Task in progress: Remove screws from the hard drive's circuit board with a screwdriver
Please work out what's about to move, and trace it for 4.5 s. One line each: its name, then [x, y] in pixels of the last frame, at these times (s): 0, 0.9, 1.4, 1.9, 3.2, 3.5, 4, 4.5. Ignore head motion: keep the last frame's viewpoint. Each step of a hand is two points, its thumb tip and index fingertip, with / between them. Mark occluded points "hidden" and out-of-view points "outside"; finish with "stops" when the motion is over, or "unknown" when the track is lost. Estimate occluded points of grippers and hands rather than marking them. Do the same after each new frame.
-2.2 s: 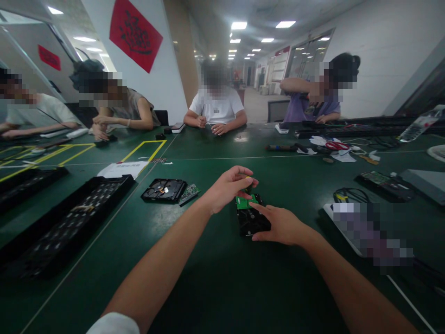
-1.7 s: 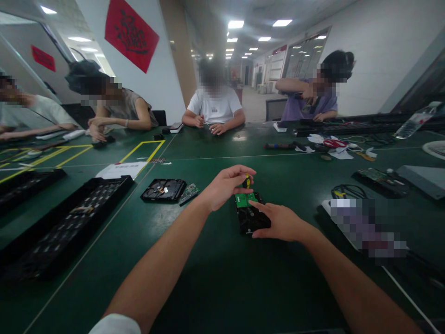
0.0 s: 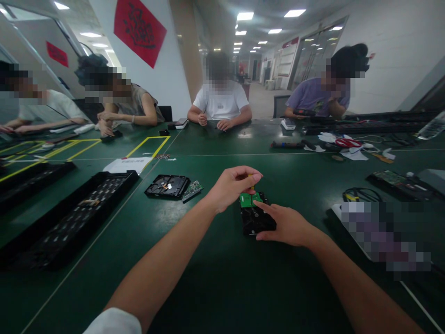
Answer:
left hand: [262, 177]/[263, 176] [263, 177]/[259, 176] [260, 174]/[258, 174] [256, 172]/[261, 173] [258, 172]/[253, 173] [258, 174]/[258, 174] [255, 170]/[256, 172] [257, 172]/[256, 171]

